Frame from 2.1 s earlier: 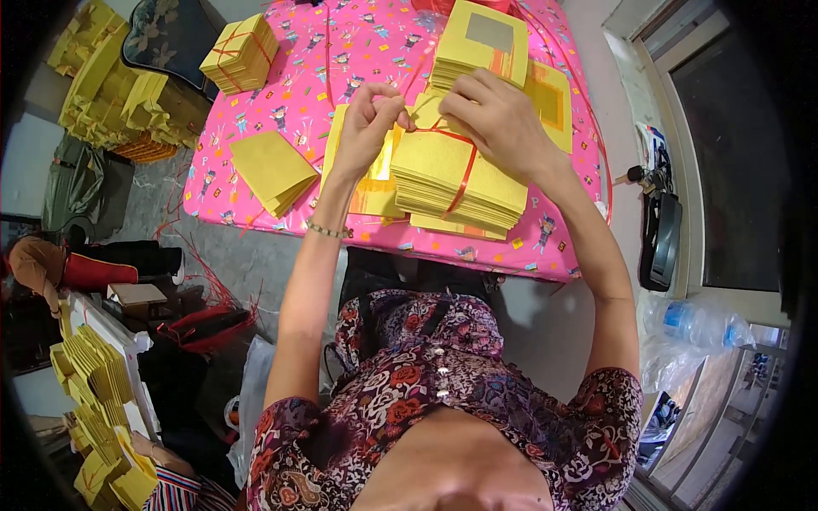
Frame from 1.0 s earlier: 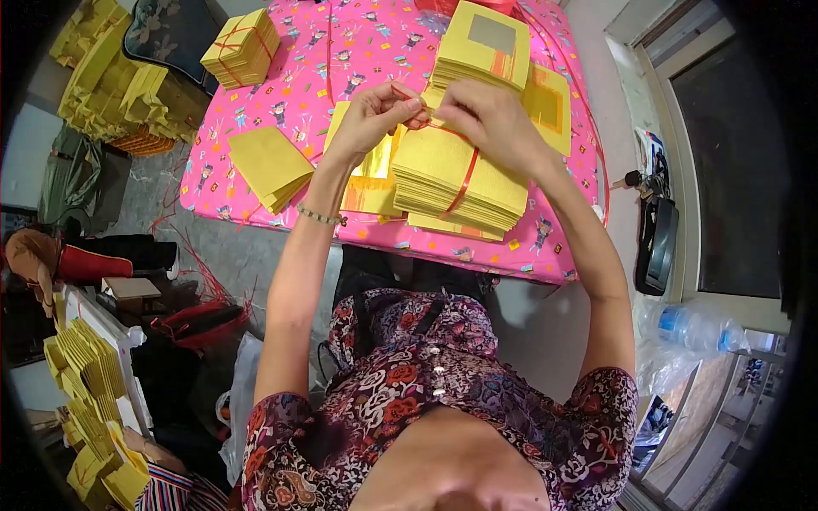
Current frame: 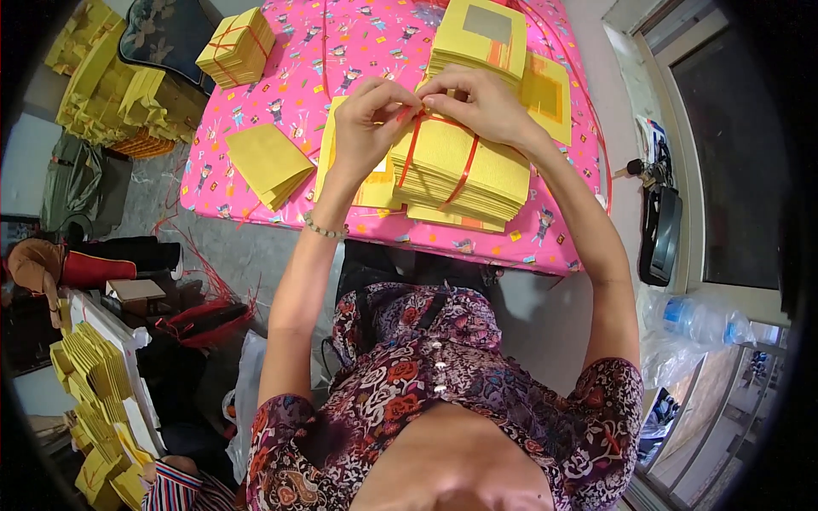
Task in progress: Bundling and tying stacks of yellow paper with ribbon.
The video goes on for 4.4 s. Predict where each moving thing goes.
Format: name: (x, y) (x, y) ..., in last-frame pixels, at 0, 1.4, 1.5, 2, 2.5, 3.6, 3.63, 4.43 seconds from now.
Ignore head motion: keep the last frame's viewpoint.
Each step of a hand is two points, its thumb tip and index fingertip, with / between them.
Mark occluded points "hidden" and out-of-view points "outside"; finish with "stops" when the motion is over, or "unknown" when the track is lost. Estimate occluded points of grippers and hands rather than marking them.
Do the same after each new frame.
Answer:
left hand: (414, 109)/(415, 100) (364, 103)/(400, 106) (379, 105)/(408, 107) (425, 202)/(397, 142) (386, 156)/(388, 131) (422, 156)/(400, 115) (422, 156)/(399, 115) (423, 106)/(405, 78)
right hand: (432, 100)/(434, 97) (533, 136)/(538, 122) (530, 153)/(515, 135) (499, 205)/(538, 148) (540, 164)/(515, 139) (537, 152)/(525, 127) (536, 155)/(527, 129) (534, 127)/(525, 106)

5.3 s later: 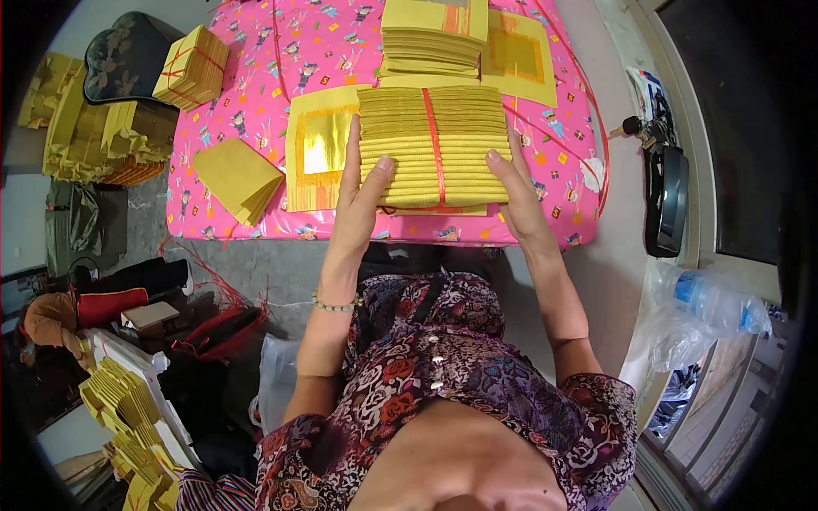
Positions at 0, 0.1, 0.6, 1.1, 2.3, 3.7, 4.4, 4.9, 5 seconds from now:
yellow paper bundle tied with red ribbon: (433, 146) (434, 143) (424, 112) (433, 172) (437, 128) (164, 150) (177, 123) (186, 102) (178, 110)
left hand: (388, 160)/(357, 118) (381, 155)/(358, 121) (343, 178)/(318, 102) (409, 218)/(355, 158) (397, 111)/(362, 87) (156, 201)/(173, 166) (161, 148)/(180, 147) (164, 129)/(191, 124) (161, 136)/(171, 140)
right hand: (491, 154)/(496, 118) (492, 153)/(491, 121) (478, 176)/(518, 89) (474, 196)/(506, 125) (483, 107)/(490, 82) (187, 102)/(191, 66) (476, 158)/(471, 135) (475, 185)/(473, 165) (471, 188)/(469, 168)

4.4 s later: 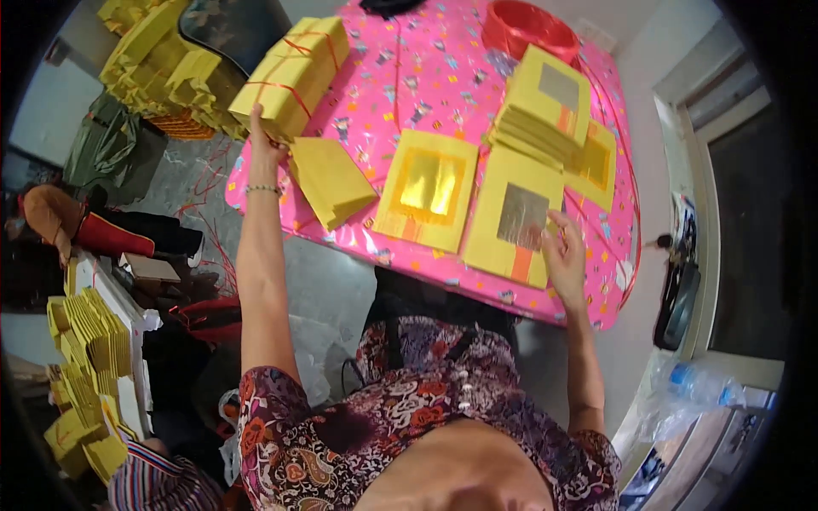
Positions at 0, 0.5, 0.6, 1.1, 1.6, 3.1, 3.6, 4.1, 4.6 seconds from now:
yellow paper bundle tied with red ribbon: (281, 92) (300, 77) (291, 80) stops
sheaf of yellow paper with silver foil: (515, 215) (515, 215) (515, 215) (515, 215) (516, 211) (523, 204) (522, 203) (522, 218) (533, 211)
left hand: (257, 107)/(272, 115) (271, 90)/(295, 100) (268, 95)/(270, 105) (491, 272)/(500, 251) (485, 266)/(495, 247) (506, 251)/(516, 241) (479, 217)/(481, 212) (505, 218)/(509, 191) (522, 211)/(512, 182)
right hand: (547, 237)/(549, 217) (540, 258)/(543, 241) (536, 259)/(540, 243) (525, 286)/(537, 264) (524, 282)/(534, 263) (540, 259)/(546, 251) (608, 201)/(588, 175) (573, 184)/(543, 165) (573, 192)/(551, 175)

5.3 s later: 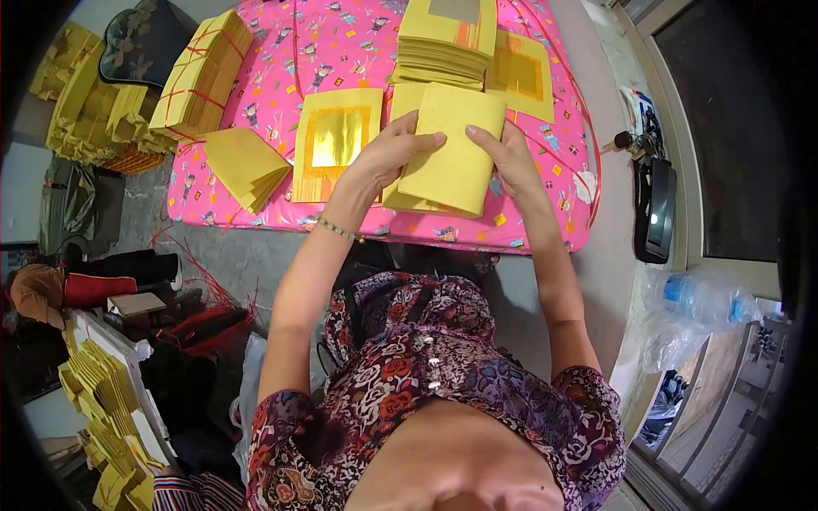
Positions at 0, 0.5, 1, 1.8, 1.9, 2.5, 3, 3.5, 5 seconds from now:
sheaf of yellow paper with silver foil: (451, 149) (452, 149) (452, 152) (448, 155) (447, 159) (439, 163) (440, 152) (438, 151) (473, 180)
left hand: (446, 136)/(448, 122) (444, 139)/(445, 119) (444, 142)/(439, 120) (432, 146)/(426, 119) (430, 149)/(424, 122) (425, 148)/(421, 121) (427, 139)/(425, 115) (424, 139)/(419, 115) (448, 167)/(447, 146)
right hand: (472, 127)/(467, 113) (468, 131)/(467, 113) (465, 141)/(473, 114) (474, 141)/(466, 132) (483, 135)/(475, 127) (467, 157)/(461, 158) (459, 175)/(457, 178) (460, 185)/(460, 188) (507, 175)/(499, 173)

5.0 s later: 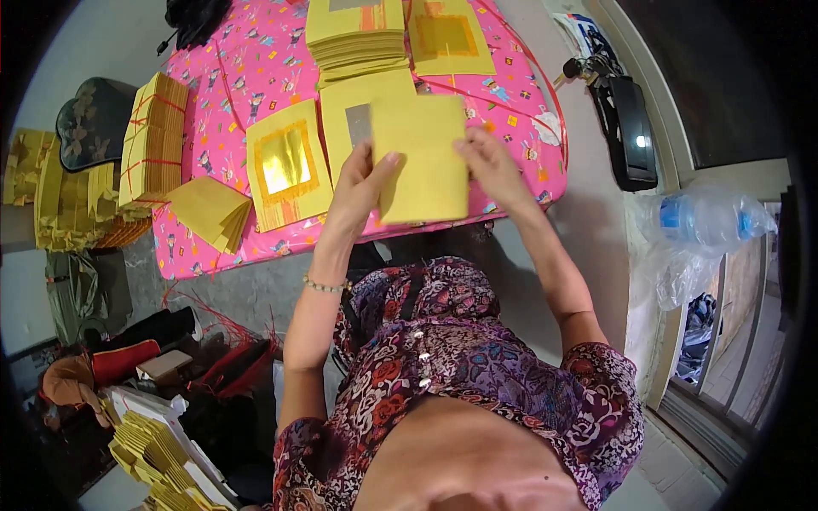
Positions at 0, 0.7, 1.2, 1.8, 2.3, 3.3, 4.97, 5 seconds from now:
sheaf of yellow paper with silver foil: (421, 158) (468, 133) stops
sheaf of yellow paper with silver foil: (358, 121) (358, 121) (358, 141) (359, 140) (357, 134) (350, 153) (366, 153) (366, 153)
left hand: (391, 154)/(387, 133) (388, 204)/(378, 176) (385, 201)/(378, 187) (389, 196)/(378, 190) (391, 195)/(380, 190) (329, 170)/(319, 148) (365, 136)/(363, 131) (365, 135)/(363, 131)
right hand: (458, 142)/(451, 143) (478, 132)/(487, 114) (430, 191)/(429, 176) (427, 182)/(429, 177) (426, 179)/(431, 173) (404, 140)/(405, 69) (407, 129)/(401, 114) (407, 129)/(400, 114)

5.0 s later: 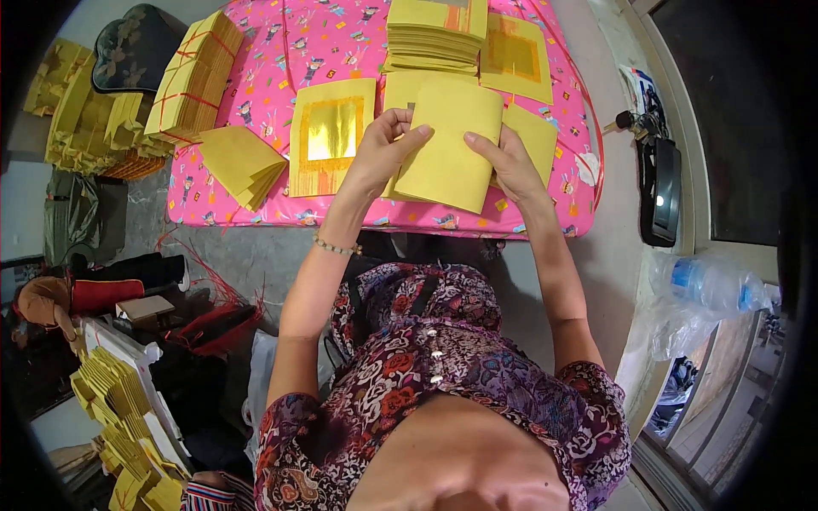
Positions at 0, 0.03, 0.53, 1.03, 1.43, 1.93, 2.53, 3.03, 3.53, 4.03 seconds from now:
sheaf of yellow paper with silver foil: (449, 146) (448, 146) (455, 152) (458, 153) (454, 151) (451, 150) (442, 160) (440, 154) (435, 147) (451, 171)
left hand: (427, 129)/(424, 123) (427, 129)/(424, 124) (435, 144)/(436, 127) (434, 142)/(432, 123) (434, 131)/(434, 126) (433, 133)/(430, 112) (423, 141)/(426, 123) (421, 139)/(424, 119) (414, 133)/(415, 114) (431, 153)/(434, 130)
right hand: (469, 134)/(463, 118) (469, 134)/(463, 118) (466, 154)/(470, 122) (477, 148)/(472, 128) (474, 122)/(462, 119) (481, 122)/(467, 120) (475, 147)/(463, 153) (463, 168)/(457, 175) (462, 181)/(458, 186) (490, 150)/(484, 159)

